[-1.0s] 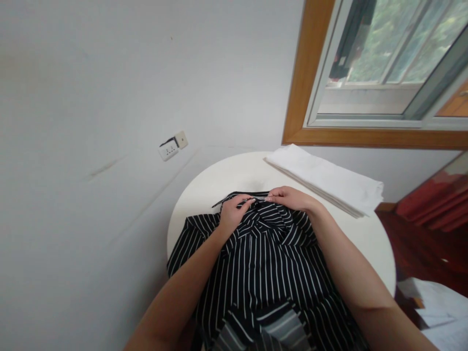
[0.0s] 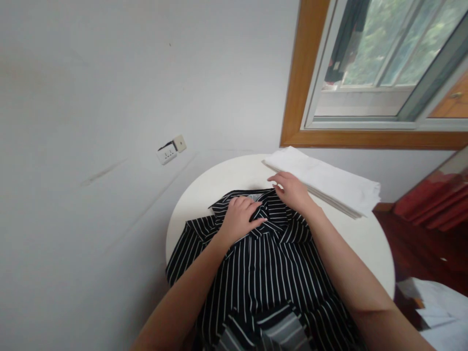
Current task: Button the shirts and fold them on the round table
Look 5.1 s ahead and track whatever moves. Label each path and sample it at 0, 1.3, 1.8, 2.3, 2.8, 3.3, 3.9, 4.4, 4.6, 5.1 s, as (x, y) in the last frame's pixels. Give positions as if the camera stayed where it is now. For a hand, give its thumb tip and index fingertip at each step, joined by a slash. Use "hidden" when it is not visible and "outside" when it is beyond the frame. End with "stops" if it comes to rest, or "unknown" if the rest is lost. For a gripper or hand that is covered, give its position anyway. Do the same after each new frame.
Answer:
black shirt with white stripes: (257, 273) (262, 268) (260, 266) (259, 264) (258, 262) (259, 261) (259, 262) (260, 265) stops
left hand: (259, 215)/(260, 203) (247, 208)/(254, 207) (250, 211)/(253, 208) (255, 211)/(257, 209) (254, 210)/(255, 205) (255, 209)/(256, 207) (247, 205)/(249, 203) (248, 230)/(249, 227) (249, 232)/(252, 229) (252, 233)/(258, 230)
right hand: (276, 188)/(268, 184) (317, 230)/(314, 236) (260, 210)/(255, 206) (261, 206)/(262, 210) (259, 206)/(257, 206) (260, 202)/(262, 210) (267, 197)/(265, 199) (260, 233)/(252, 229) (259, 231)/(257, 232) (259, 224)/(260, 229)

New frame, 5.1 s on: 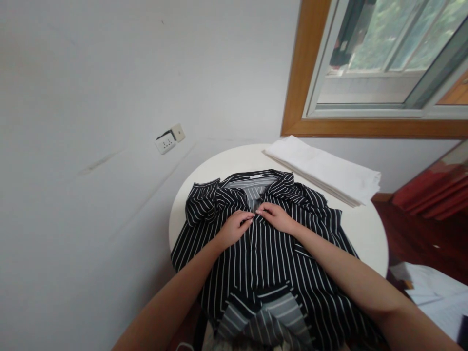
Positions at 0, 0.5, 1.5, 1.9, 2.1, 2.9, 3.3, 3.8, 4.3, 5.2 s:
black shirt with white stripes: (260, 252) (260, 242) (260, 238) (260, 240) (261, 240) (262, 234) (260, 235) (261, 242) (262, 247) (263, 246)
left hand: (251, 221)/(256, 217) (257, 199)/(258, 199) (249, 214)/(253, 213) (251, 218)/(252, 216) (253, 219)/(253, 216) (256, 205)/(255, 204) (253, 203)/(253, 202) (249, 214)/(253, 212) (259, 239)/(253, 236) (255, 237)/(258, 238)
right hand: (257, 212)/(259, 216) (258, 195)/(259, 199) (265, 185)/(266, 190) (264, 186)/(265, 190) (264, 186)/(265, 190) (266, 179)/(267, 183) (269, 178)/(269, 182) (258, 226)/(259, 224) (264, 232)/(265, 236) (264, 232)/(261, 233)

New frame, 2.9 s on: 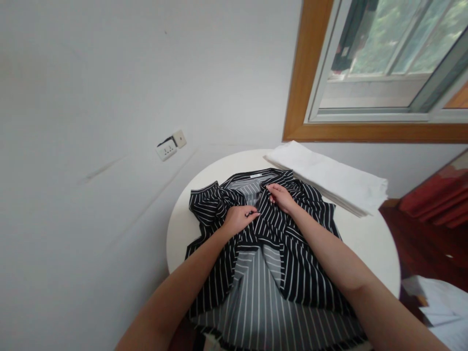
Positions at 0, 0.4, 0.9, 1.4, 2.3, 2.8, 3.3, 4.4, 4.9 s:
black shirt with white stripes: (263, 246) (262, 246) (262, 256) (264, 261) (265, 260) (265, 260) (264, 260) (267, 269) (264, 262)
left hand: (258, 214)/(257, 212) (255, 212)/(254, 211) (250, 225)/(254, 223) (260, 252)/(254, 249) (256, 249)/(259, 251) (259, 245)/(257, 252) (258, 243)/(256, 254) (266, 306)/(271, 294) (232, 193)/(236, 193)
right hand: (268, 187)/(268, 190) (271, 186)/(271, 190) (259, 238)/(260, 236) (266, 245)/(267, 249) (266, 245)/(262, 246) (264, 242)/(262, 243) (263, 251)/(259, 247) (274, 253)/(271, 253) (286, 193)/(282, 193)

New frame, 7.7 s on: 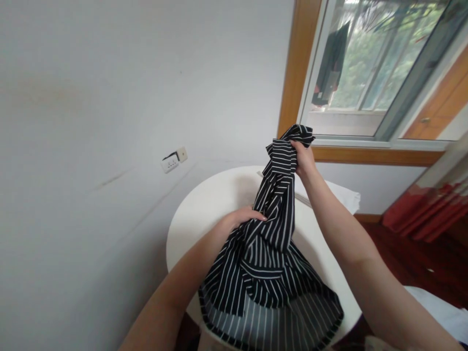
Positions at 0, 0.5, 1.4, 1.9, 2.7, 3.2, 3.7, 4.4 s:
black shirt with white stripes: (271, 244) (209, 190) hidden hidden (211, 188) stops
white button-up shirt: (328, 195) (328, 195) (328, 195) (328, 195) (328, 195) (328, 195) (328, 195) (311, 183)
left hand: (266, 218)/(271, 207) (195, 181)/(199, 177) unknown
right hand: (291, 142)/(293, 140) (276, 161)/(280, 157) (252, 196)/(253, 187) (259, 207)/(256, 202) (259, 209)/(256, 204) (259, 208)/(256, 207) (283, 193)/(280, 189) (307, 193)/(307, 195)

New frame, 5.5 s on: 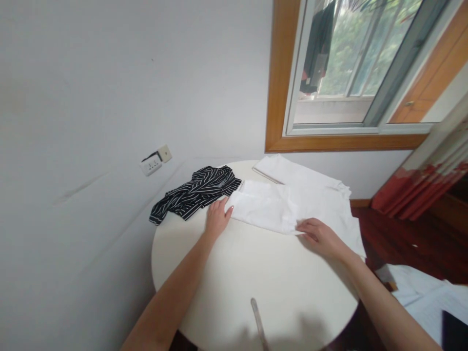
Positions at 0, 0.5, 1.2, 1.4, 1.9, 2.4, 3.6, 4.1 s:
white button-up shirt: (285, 209) (281, 217) (263, 225) (262, 226) (262, 232) (269, 239) (270, 264) (266, 254)
left hand: (231, 207)/(228, 199) (222, 227)/(221, 225) (205, 231)/(196, 229) (208, 231)/(201, 225) (197, 240)/(194, 245) (238, 261)/(238, 231) (230, 229)/(233, 226) (220, 184)/(219, 185)
right hand: (305, 234)/(296, 231) (302, 245)/(288, 235) (288, 222)/(285, 214) (288, 218)/(291, 212) (302, 237)/(305, 240) (310, 276)/(307, 273) (292, 209)/(286, 209) (281, 173)/(275, 168)

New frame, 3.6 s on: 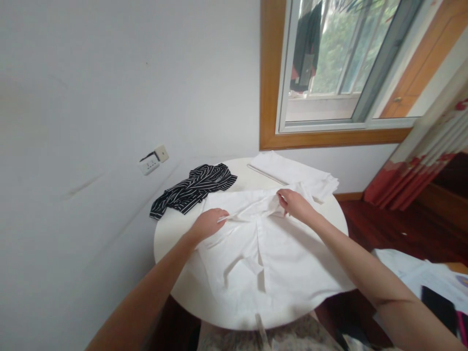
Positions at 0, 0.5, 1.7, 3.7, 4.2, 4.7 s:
white button-up shirt: (261, 244) (257, 238) (258, 240) (256, 254) stops
left hand: (226, 219)/(229, 217) (216, 178)/(215, 180) (208, 208)/(211, 212) (247, 241)/(243, 226) (243, 208)/(241, 210) (237, 204)/(237, 195)
right hand: (281, 198)/(277, 199) (271, 166)/(267, 162) (291, 193)/(289, 197) (261, 218)/(258, 216) (250, 228)/(245, 216) (249, 200)/(244, 195)

